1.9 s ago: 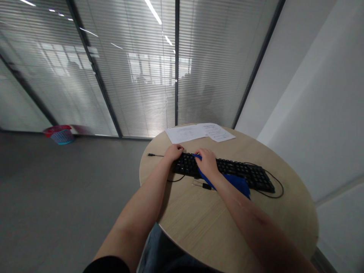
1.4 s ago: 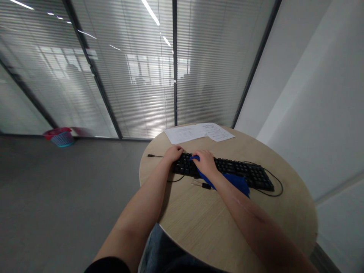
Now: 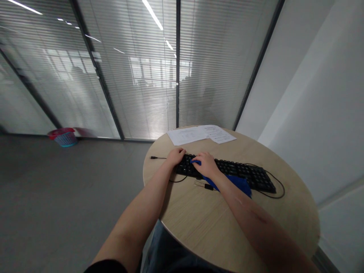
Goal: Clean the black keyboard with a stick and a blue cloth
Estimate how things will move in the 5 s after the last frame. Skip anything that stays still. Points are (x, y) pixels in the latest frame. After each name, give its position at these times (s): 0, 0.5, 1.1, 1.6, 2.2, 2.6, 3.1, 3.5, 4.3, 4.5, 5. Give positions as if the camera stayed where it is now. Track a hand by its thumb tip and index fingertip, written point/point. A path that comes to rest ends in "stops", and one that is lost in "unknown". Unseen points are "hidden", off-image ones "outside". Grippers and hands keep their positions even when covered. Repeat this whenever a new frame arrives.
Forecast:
left hand: (185, 150)/(186, 153) (185, 150)/(186, 153) (185, 151)/(186, 153) (185, 151)/(185, 154) (185, 151)/(186, 153) (185, 151)/(186, 154) (186, 152)/(186, 154) (188, 154)/(187, 154) (190, 157)/(188, 154) stops
right hand: (194, 163)/(192, 162) (192, 162)/(192, 164) (192, 161)/(191, 163) (193, 160)/(192, 162) (196, 161)/(194, 163) (196, 161)/(194, 163) (196, 161)/(195, 163) (196, 160)/(195, 163) stops

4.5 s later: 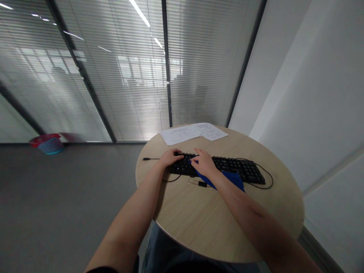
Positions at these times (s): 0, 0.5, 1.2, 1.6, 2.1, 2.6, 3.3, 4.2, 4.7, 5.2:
blue cloth wrapped around a stick: (226, 178) (225, 177) (226, 178) (226, 178) (214, 183) (214, 182) (215, 181) stops
right hand: (192, 161)/(192, 162) (192, 161)/(192, 162) (193, 161)/(192, 163) (195, 160)/(194, 162) (196, 161)/(195, 162) (196, 162)/(196, 163) (199, 161)/(198, 164) stops

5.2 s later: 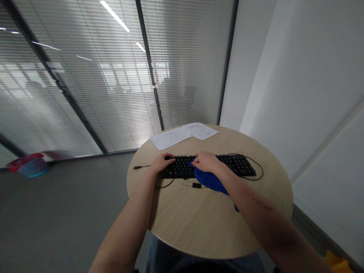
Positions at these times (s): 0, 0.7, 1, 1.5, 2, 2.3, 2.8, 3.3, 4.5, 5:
right hand: (192, 163)/(193, 166) (194, 163)/(197, 165) (195, 163)/(197, 166) (195, 162)/(198, 165) (195, 163)/(197, 165) (197, 163)/(199, 165) (199, 163)/(200, 164) stops

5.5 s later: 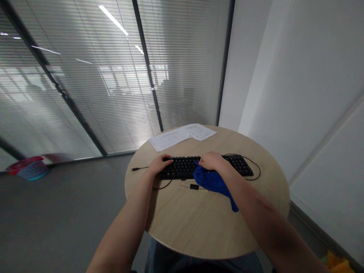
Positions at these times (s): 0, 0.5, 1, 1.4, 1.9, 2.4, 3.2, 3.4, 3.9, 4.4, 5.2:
blue cloth wrapped around a stick: (213, 182) (214, 182) (214, 182) (215, 183) (217, 183) (217, 183) (218, 184) (216, 183) (218, 181) (227, 185) (241, 190)
right hand: (200, 164)/(201, 165) (200, 164)/(202, 165) (201, 164)/(202, 165) (202, 165)/(203, 166) (204, 164)/(206, 167) (200, 165)/(204, 166) (208, 165)/(202, 163) (208, 165)/(203, 163) (213, 157)/(209, 158) unknown

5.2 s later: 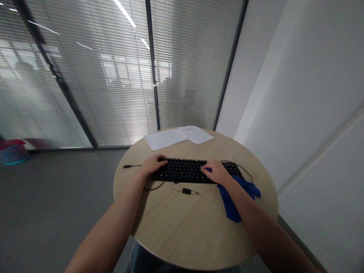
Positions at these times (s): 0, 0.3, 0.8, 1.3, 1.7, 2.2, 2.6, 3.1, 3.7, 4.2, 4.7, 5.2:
right hand: (202, 169)/(202, 170) (205, 170)/(202, 170) (203, 169)/(201, 168) (204, 167)/(201, 167) stops

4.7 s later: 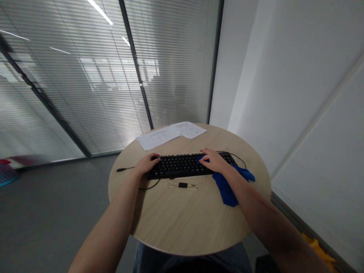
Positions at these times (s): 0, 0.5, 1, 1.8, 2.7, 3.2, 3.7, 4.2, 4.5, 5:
blue cloth wrapped around a stick: (227, 187) (226, 187) (227, 187) (228, 185) (228, 186) (228, 184) (228, 182) (228, 184) (229, 180) (235, 180)
right hand: (200, 161)/(200, 162) (200, 160)/(200, 161) (200, 161)/(199, 161) (206, 160)/(206, 162) (205, 160)/(205, 162) (212, 158)/(208, 156) (215, 157)/(211, 155) (212, 157)/(209, 155) (223, 150)/(217, 144) (250, 135)/(250, 136)

